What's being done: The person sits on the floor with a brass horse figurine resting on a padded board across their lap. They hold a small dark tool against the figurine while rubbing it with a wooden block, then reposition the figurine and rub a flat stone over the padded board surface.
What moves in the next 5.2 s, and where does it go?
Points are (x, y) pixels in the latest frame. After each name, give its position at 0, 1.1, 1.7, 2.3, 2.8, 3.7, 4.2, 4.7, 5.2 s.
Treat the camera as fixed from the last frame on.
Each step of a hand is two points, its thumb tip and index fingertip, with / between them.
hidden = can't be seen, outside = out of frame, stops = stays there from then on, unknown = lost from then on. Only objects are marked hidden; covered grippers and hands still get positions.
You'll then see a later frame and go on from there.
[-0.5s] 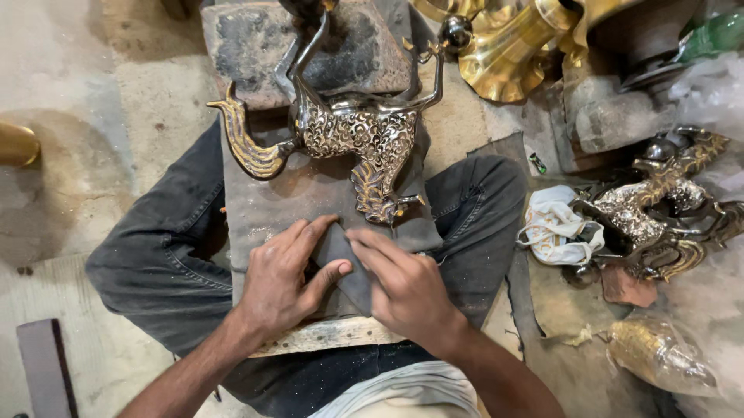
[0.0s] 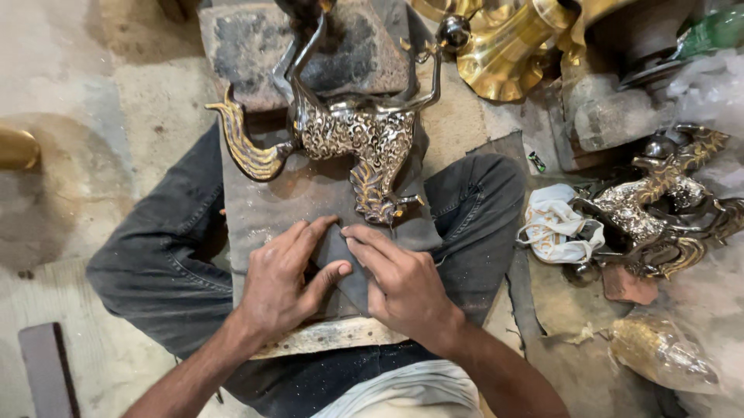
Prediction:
small thin metal engraving tool: (343, 233) (384, 277) (358, 242) (345, 230) (355, 243) (366, 253) (379, 266) (387, 276) (382, 272)
right hand: (385, 281)/(358, 246) (411, 319)/(386, 280) (395, 294)/(370, 258) (384, 281)/(358, 246) (390, 283)/(365, 253) (393, 288)/(372, 261) (407, 304)/(381, 270) (408, 302)/(387, 275) (406, 302)/(386, 276)

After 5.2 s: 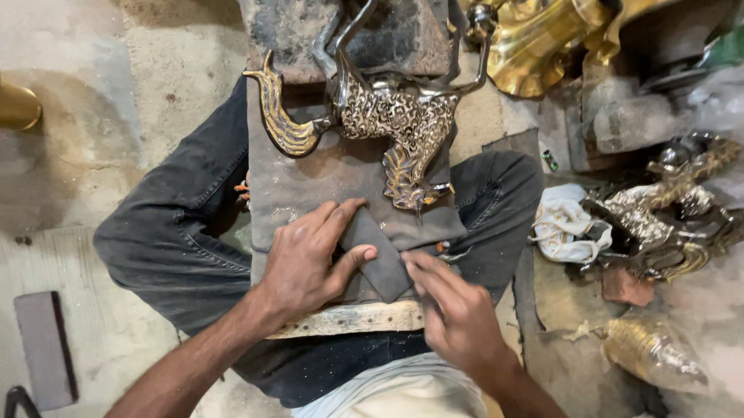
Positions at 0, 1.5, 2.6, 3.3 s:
small thin metal engraving tool: (403, 258) (394, 247) (366, 217) (399, 258)
right hand: (425, 290)/(407, 263) (419, 283)/(402, 256) (398, 259)/(381, 231) (424, 293)/(404, 261)

